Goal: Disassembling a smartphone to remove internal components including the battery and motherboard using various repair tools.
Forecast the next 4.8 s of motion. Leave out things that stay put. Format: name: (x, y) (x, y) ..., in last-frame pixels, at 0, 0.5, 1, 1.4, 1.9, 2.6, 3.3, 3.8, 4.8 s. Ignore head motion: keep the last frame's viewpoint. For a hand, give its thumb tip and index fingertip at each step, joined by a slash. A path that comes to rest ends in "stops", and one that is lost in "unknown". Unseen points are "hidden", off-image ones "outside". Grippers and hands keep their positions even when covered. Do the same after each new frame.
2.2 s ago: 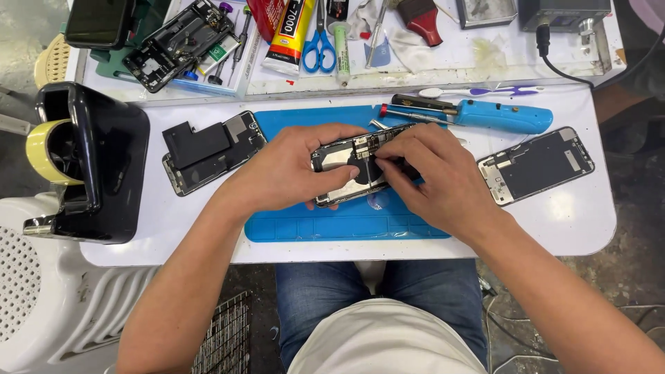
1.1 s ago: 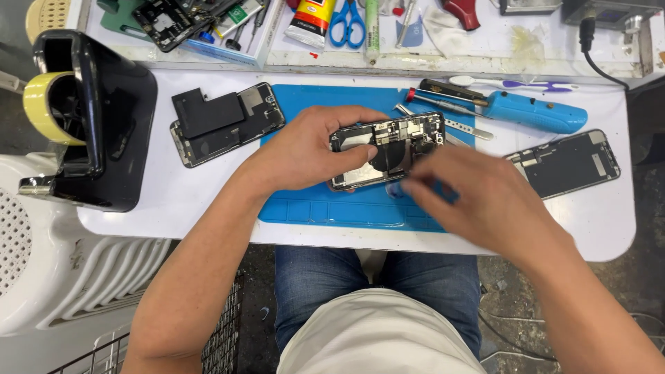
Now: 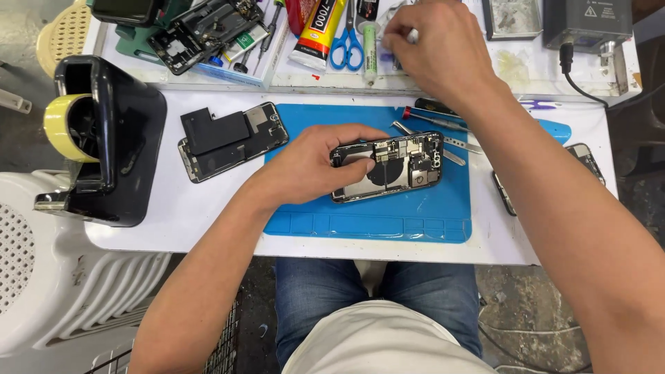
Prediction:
open smartphone chassis: (387, 166) (382, 168) (383, 169) (383, 169) (385, 170) (384, 169) (392, 172) (400, 176) (394, 177)
small phone motherboard: (397, 149) (383, 151) (383, 152) (383, 151) (385, 150) (384, 150) (402, 155) (404, 157) (408, 162)
left hand: (370, 163)/(390, 140) (376, 167)/(392, 141) (377, 166)/(393, 139) (383, 163)/(397, 148) (385, 163)/(397, 144) (383, 163)/(397, 147) (386, 166)/(397, 146) (391, 176)/(400, 163) (387, 171)/(399, 150)
right hand: (387, 36)/(389, 37) (405, 156)/(400, 154) (403, 152)/(394, 148) (407, 151)/(400, 146) (408, 149)/(405, 146) (404, 155)/(397, 143) (447, 137)/(440, 132) (426, 179)/(429, 161) (443, 171)/(441, 156)

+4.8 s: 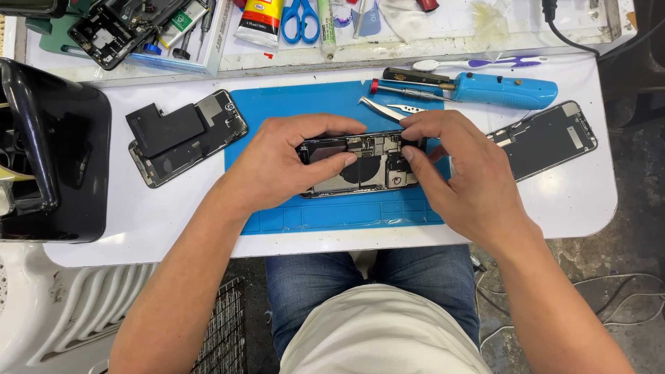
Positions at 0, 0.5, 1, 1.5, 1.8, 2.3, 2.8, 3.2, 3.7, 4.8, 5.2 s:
right hand: (412, 152)/(409, 135) (409, 144)/(398, 140) (425, 149)/(419, 125) (425, 140)/(409, 130) (411, 159)/(406, 143) (405, 149)/(400, 140) (403, 152)/(397, 140) (392, 157)/(390, 145) (400, 160)/(397, 159) (402, 163)/(398, 155) (410, 173)/(405, 154)

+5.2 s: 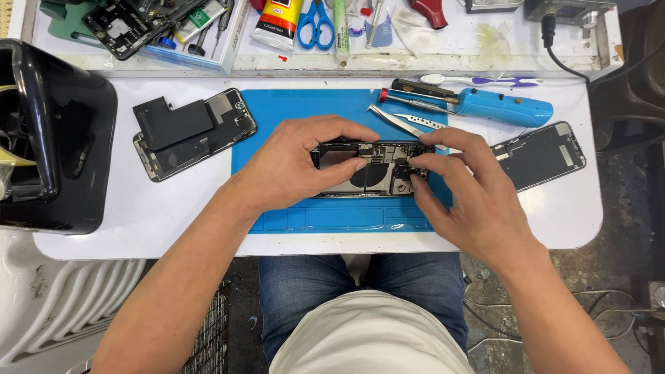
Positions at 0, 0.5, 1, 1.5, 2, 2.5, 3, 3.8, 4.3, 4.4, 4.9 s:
open smartphone chassis: (372, 168) (372, 168) (373, 169) (373, 171) (372, 170) (372, 173) (370, 177) (404, 98) (395, 72) (389, 76) (377, 79)
small phone motherboard: (382, 153) (383, 152) (383, 154) (383, 155) (383, 154) (385, 155) (383, 158) (439, 121) (427, 99) (420, 100) (401, 103)
left hand: (364, 162)/(377, 141) (363, 162)/(376, 141) (363, 163)/(376, 142) (363, 164)/(377, 143) (364, 164)/(378, 143) (360, 165)/(381, 138) (363, 171)/(380, 144) (429, 115)/(431, 90) (418, 78)/(423, 93) (417, 68)/(421, 89) (399, 73)/(395, 87)
right hand: (418, 178)/(416, 160) (411, 173)/(412, 160) (410, 176)/(409, 167) (410, 174)/(403, 159) (413, 173)/(409, 166) (416, 172)/(414, 167) (413, 179)/(417, 173) (456, 135)/(444, 119) (434, 139)/(429, 128) (429, 141)/(421, 130) (414, 133)/(407, 129)

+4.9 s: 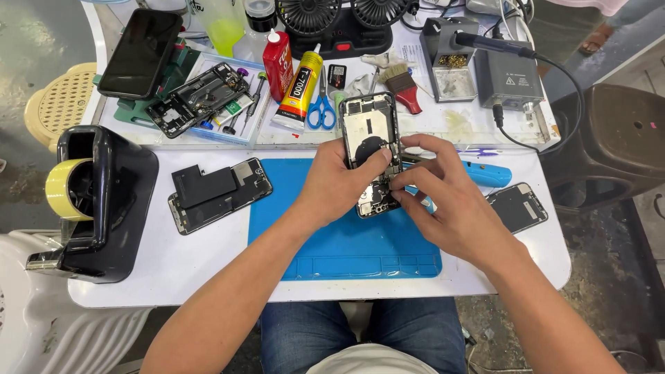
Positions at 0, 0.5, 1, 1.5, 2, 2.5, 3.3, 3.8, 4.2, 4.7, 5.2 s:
open smartphone chassis: (372, 155) (371, 155) (372, 163) (365, 157) (349, 144) (353, 145) (361, 154) (272, 89) (184, 89) (195, 88) (329, 121)
small phone motherboard: (391, 171) (391, 170) (393, 178) (379, 174) (366, 161) (373, 159) (377, 168) (309, 98) (204, 79) (227, 94) (352, 140)
left hand: (388, 151)/(386, 160) (386, 149)/(386, 160) (388, 158)/(391, 166) (378, 151)/(379, 144) (362, 138)/(361, 128) (363, 145)/(367, 148) (368, 149)/(374, 156) (292, 83)/(301, 88) (157, 52)/(161, 85) (195, 77)/(198, 107) (346, 118)/(339, 130)
right hand: (402, 194)/(396, 191) (402, 193)/(400, 191) (402, 201)/(401, 197) (404, 193)/(400, 191) (388, 179)/(387, 177) (385, 180)/(385, 178) (384, 193)/(376, 191) (396, 172)/(389, 171) (297, 175)/(292, 177) (293, 160)/(297, 163) (373, 169)/(360, 155)

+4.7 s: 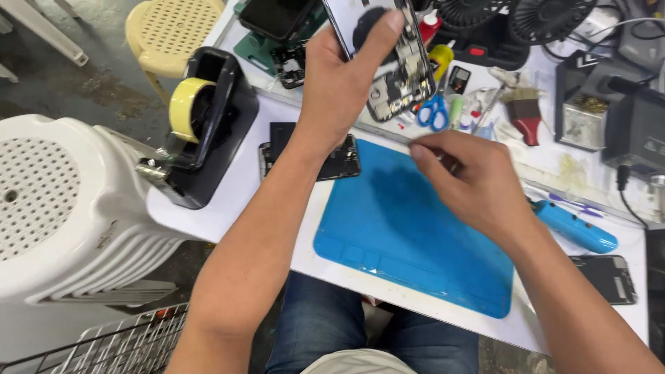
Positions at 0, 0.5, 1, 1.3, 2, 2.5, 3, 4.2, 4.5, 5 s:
open smartphone chassis: (382, 44) (475, 122) (475, 139) (478, 143) (478, 141) (478, 143) (476, 142) (477, 183) (478, 183) (469, 184)
small phone motherboard: (412, 60) (494, 150) (485, 165) (485, 168) (487, 165) (486, 167) (488, 164) (474, 206) stops
left hand: (395, 32)/(368, 64) (503, 125)/(480, 135) (490, 140)/(457, 152) (492, 143)/(464, 156) (492, 139)/(469, 154) (492, 142)/(465, 155) (495, 133)/(479, 145) (479, 154)/(459, 191) (484, 160)/(456, 183) (479, 162)/(453, 183)
right hand: (417, 149)/(412, 153) (494, 187)/(496, 168) (480, 189)/(483, 187) (481, 193)/(482, 191) (481, 194)/(483, 188) (484, 196)/(486, 192) (485, 199)/(483, 192) (501, 201)/(503, 182) (503, 199)/(501, 177) (500, 199)/(496, 179)

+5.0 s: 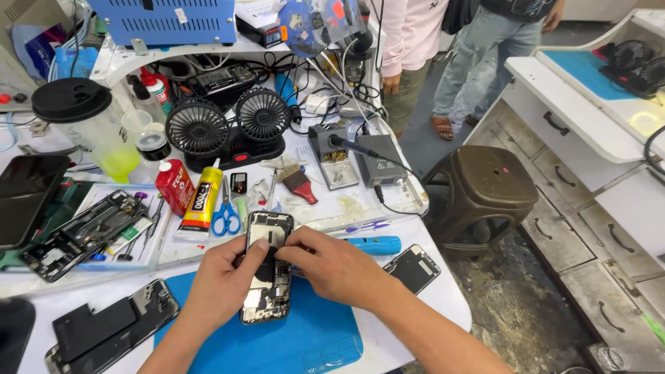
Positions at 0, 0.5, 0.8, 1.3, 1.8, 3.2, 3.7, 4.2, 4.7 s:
open smartphone chassis: (267, 267) (269, 263) (266, 259) (273, 262) (275, 265) (276, 272) (280, 257) (274, 248) (261, 242)
small phone motherboard: (282, 280) (283, 277) (280, 273) (290, 277) (291, 280) (292, 286) (295, 271) (295, 260) (300, 235)
left hand: (265, 246)/(257, 273) (260, 242)/(270, 260) (258, 239)/(270, 250) (290, 266)/(281, 236) (285, 271)/(284, 239) (281, 268)/(286, 236) (277, 259)/(274, 221) (271, 252)/(259, 215) (259, 237)/(236, 205)
right hand: (299, 263)/(281, 253) (302, 253)/(282, 256) (293, 260)/(281, 258) (294, 261)/(279, 254) (294, 266)/(282, 257) (293, 268)/(293, 267) (293, 257)/(298, 251) (292, 248)/(294, 234) (307, 228)/(308, 211)

